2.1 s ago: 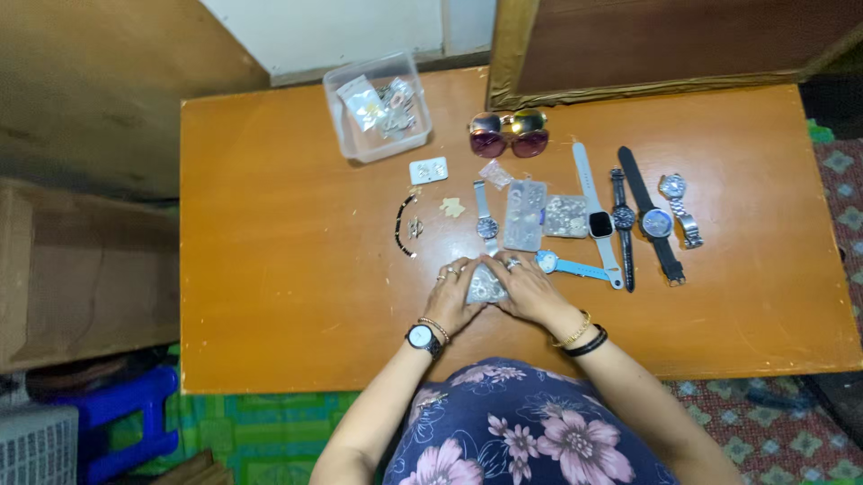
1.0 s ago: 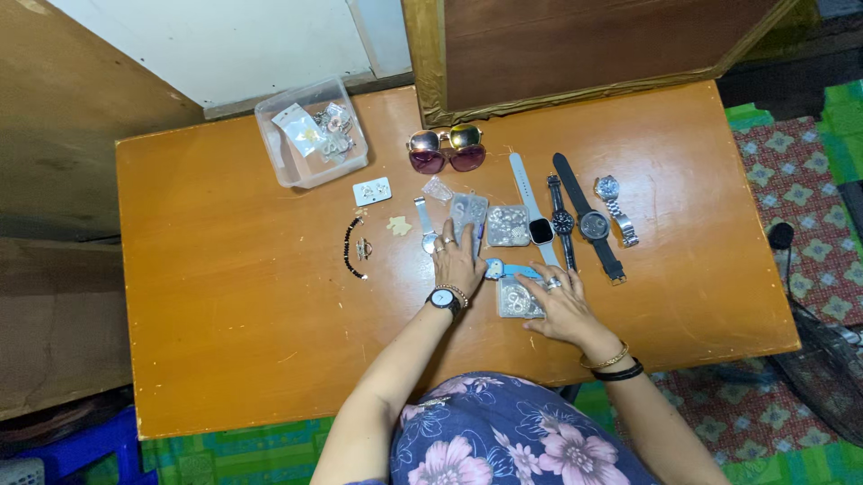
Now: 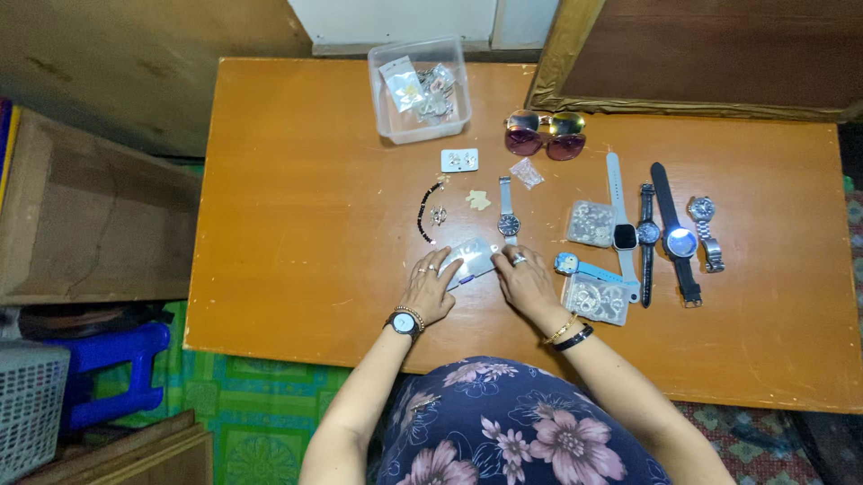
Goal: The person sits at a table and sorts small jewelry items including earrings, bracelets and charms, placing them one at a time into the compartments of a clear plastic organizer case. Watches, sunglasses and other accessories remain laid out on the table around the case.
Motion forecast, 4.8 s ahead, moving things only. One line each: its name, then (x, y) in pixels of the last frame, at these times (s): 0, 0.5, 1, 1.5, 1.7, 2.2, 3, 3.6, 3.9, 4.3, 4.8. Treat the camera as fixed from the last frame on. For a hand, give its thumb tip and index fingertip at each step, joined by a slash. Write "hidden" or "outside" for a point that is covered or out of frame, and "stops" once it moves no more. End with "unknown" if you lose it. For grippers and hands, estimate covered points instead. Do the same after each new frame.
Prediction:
clear compartment organizer case with blue latch: (468, 263) (474, 263) (485, 265) (484, 255) (484, 251) (488, 251) (488, 249) (491, 249) (493, 249) (492, 247) (487, 252)
silver mesh-strap watch with dark dial: (508, 225) (508, 225) (554, 236) stops
left hand: (445, 294)/(459, 260) (445, 295)/(463, 263) (456, 292)/(475, 261) (475, 276)/(483, 243) (476, 266)/(484, 237) (479, 265)/(487, 237) (481, 262)/(488, 235) (482, 262)/(489, 236) (481, 261)/(488, 235) (479, 266)/(479, 234) (490, 273)/(495, 263)
right hand: (501, 272)/(494, 258) (509, 248)/(490, 230) (547, 257)/(537, 237) (503, 272)/(498, 252) (494, 266)/(490, 248) (494, 267)/(498, 253) (499, 261)/(493, 247) (490, 263)/(494, 252) (494, 262)/(493, 254) (511, 265)/(521, 247) (489, 274)/(482, 260)

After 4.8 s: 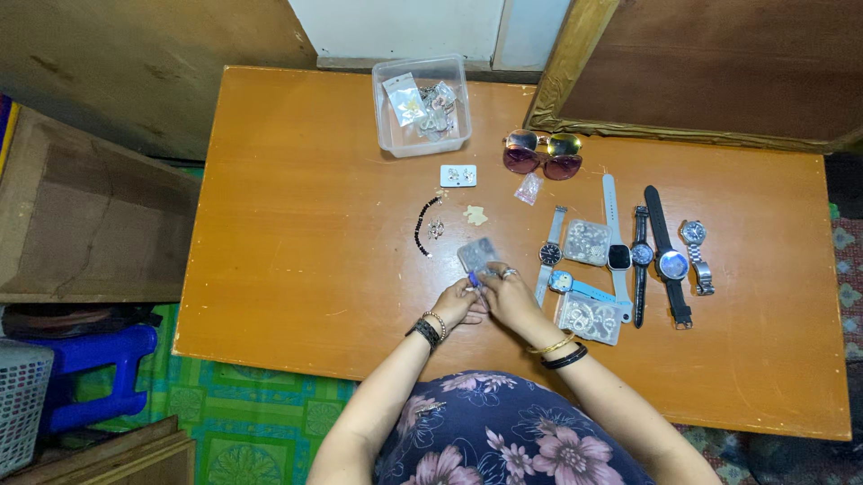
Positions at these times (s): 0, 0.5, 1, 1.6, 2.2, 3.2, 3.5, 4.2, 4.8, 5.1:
small silver hoop earrings: hidden hidden hidden hidden hidden hidden hidden (498, 262) (507, 295) (508, 290)
left hand: (484, 287)/(489, 276) (463, 288)/(464, 285) (471, 284)/(466, 266) (480, 279)/(471, 285) (456, 271)/(461, 257) (475, 298)/(448, 252) (472, 295)/(451, 248) (472, 295)/(452, 249) (474, 296)/(451, 249) (476, 312)/(448, 252)
right hand: (483, 288)/(476, 274) (483, 306)/(483, 278) (503, 288)/(499, 256) (536, 247)/(534, 231) (526, 280)/(529, 252) (508, 264)/(505, 252) (505, 262)/(507, 257) (511, 268)/(511, 255) (514, 294)/(513, 291) (517, 278)/(517, 272)

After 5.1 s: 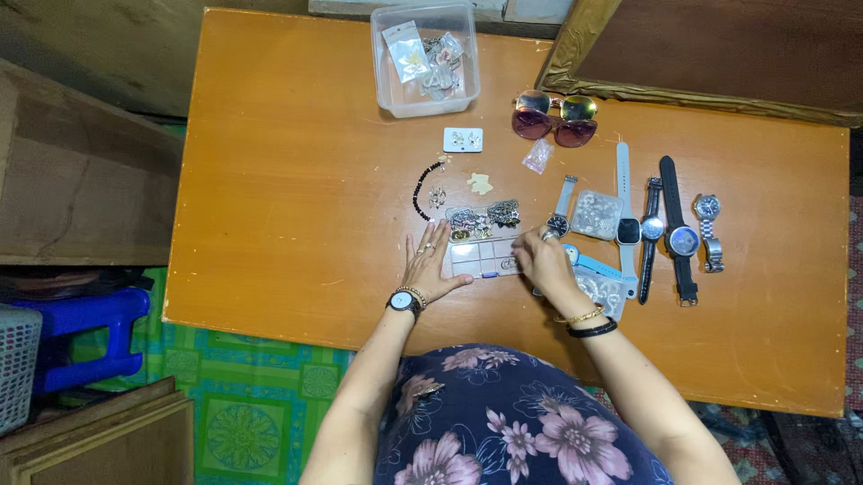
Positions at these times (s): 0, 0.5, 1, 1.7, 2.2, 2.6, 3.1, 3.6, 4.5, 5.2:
silver charm bracelet: (502, 212) (506, 215) (511, 215) (547, 229) (553, 216) (545, 237) (543, 225) (517, 235) (506, 246) (507, 240)
left hand: (474, 282)/(448, 220) (479, 284)/(452, 222) (481, 284)/(455, 223) (482, 279)/(456, 218) (483, 277)/(456, 215) (495, 254)/(483, 216) (516, 246)/(524, 243) (478, 250)/(479, 249) (456, 256)/(463, 257) (447, 258)/(448, 258)
right hand: (517, 249)/(518, 243) (510, 225)/(518, 213) (525, 214)/(520, 213) (563, 211)/(557, 211) (582, 211)/(574, 207) (574, 224)/(565, 223) (584, 208)/(577, 206) (547, 226)/(541, 224) (545, 222)/(540, 219) (560, 221)/(551, 213)

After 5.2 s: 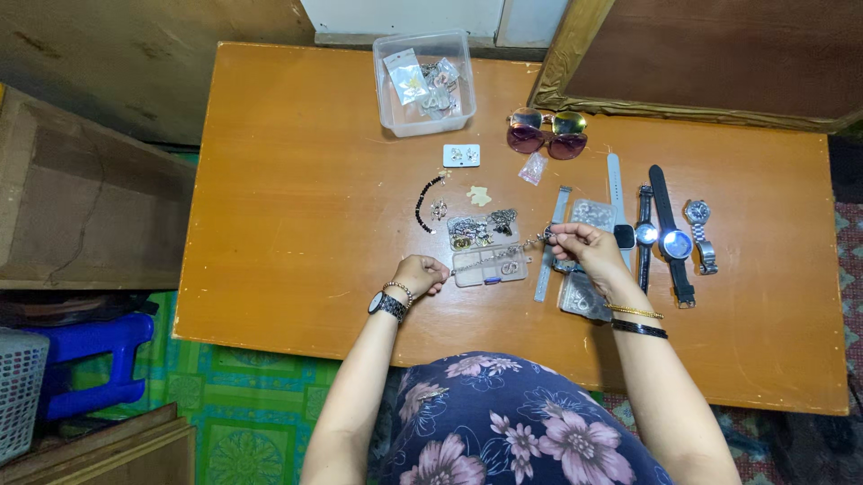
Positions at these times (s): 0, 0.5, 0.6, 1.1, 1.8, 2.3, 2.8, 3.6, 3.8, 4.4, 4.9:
silver charm bracelet: (507, 253) (511, 242) (511, 239) (492, 226) (479, 266) (471, 282) (469, 285) (478, 271) (515, 240) (514, 239) (525, 241)
left hand: (449, 273)/(450, 273) (474, 251)/(483, 250) (472, 253)/(478, 247) (462, 256)/(466, 253) (518, 246)/(527, 222) (500, 217)/(516, 198) (513, 238)/(535, 213) (510, 255)/(523, 238) (532, 296)/(537, 287) (503, 249)/(516, 225) (514, 241)/(520, 243)
right hand: (557, 232)/(549, 225) (549, 233)/(540, 226) (548, 232)/(538, 225) (527, 222)/(516, 216) (529, 279)/(514, 279) (520, 312)/(507, 314) (504, 297)/(494, 296) (538, 283)/(525, 278) (539, 245)/(524, 234) (544, 240)/(531, 232) (524, 239)/(512, 229)

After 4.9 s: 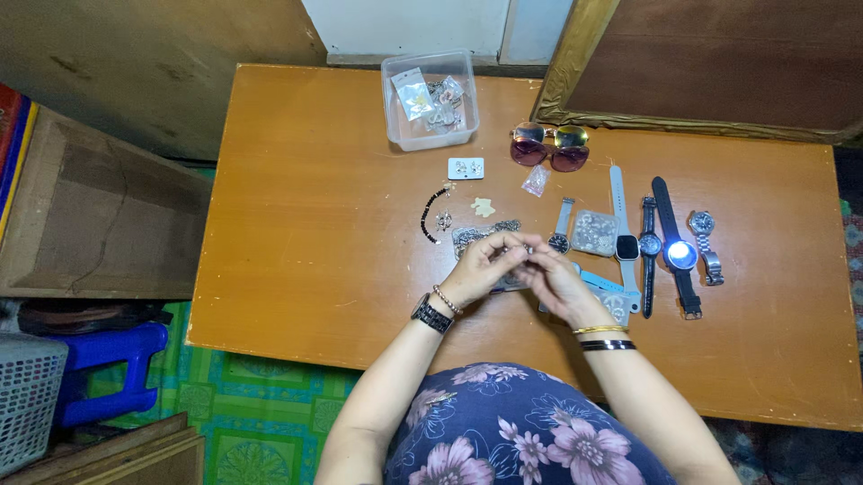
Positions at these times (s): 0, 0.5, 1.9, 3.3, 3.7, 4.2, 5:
silver charm bracelet: (530, 252) hidden (516, 275) stops
thin silver chain necklace: hidden hidden hidden (511, 229) (528, 211) (539, 229) (553, 206)
left hand: (519, 252)/(525, 254) (520, 252)/(531, 257) (479, 305)/(470, 267) (486, 249)/(489, 226) (517, 228)/(534, 225) (505, 262)/(516, 256) (501, 277)/(520, 262)
right hand: (530, 250)/(518, 241) (519, 249)/(501, 247) (535, 282)/(514, 272) (538, 215)/(530, 220) (556, 199)/(546, 198) (586, 189)/(577, 190) (579, 207)/(562, 198)

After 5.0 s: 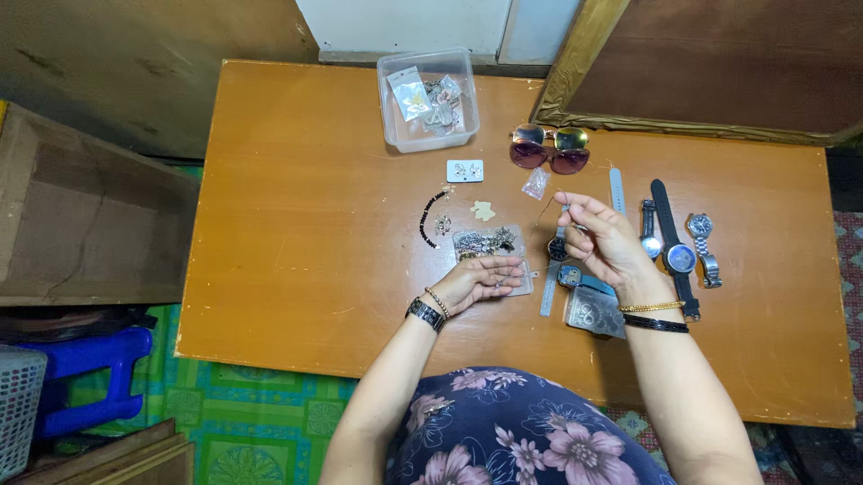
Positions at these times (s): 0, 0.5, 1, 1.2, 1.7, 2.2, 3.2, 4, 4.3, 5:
thin silver chain necklace: (550, 207) (536, 220) (515, 249) (507, 271) (513, 286) (530, 294) (524, 262) hidden hidden hidden
left hand: (498, 278)/(516, 262) (490, 258)/(498, 252) (495, 267)/(501, 258) (514, 280)/(512, 244) (523, 288)/(529, 284) (535, 297)/(541, 294) (448, 269)/(450, 258) (461, 265)/(458, 255) stops
right hand: (577, 208)/(560, 199) (582, 208)/(568, 204) (536, 248)/(526, 248) (520, 276)/(510, 278) (521, 295)/(516, 292) (530, 268)/(504, 276) (524, 249)/(517, 258) (531, 277)/(514, 259) (524, 271)/(510, 264) (519, 269)/(509, 263)

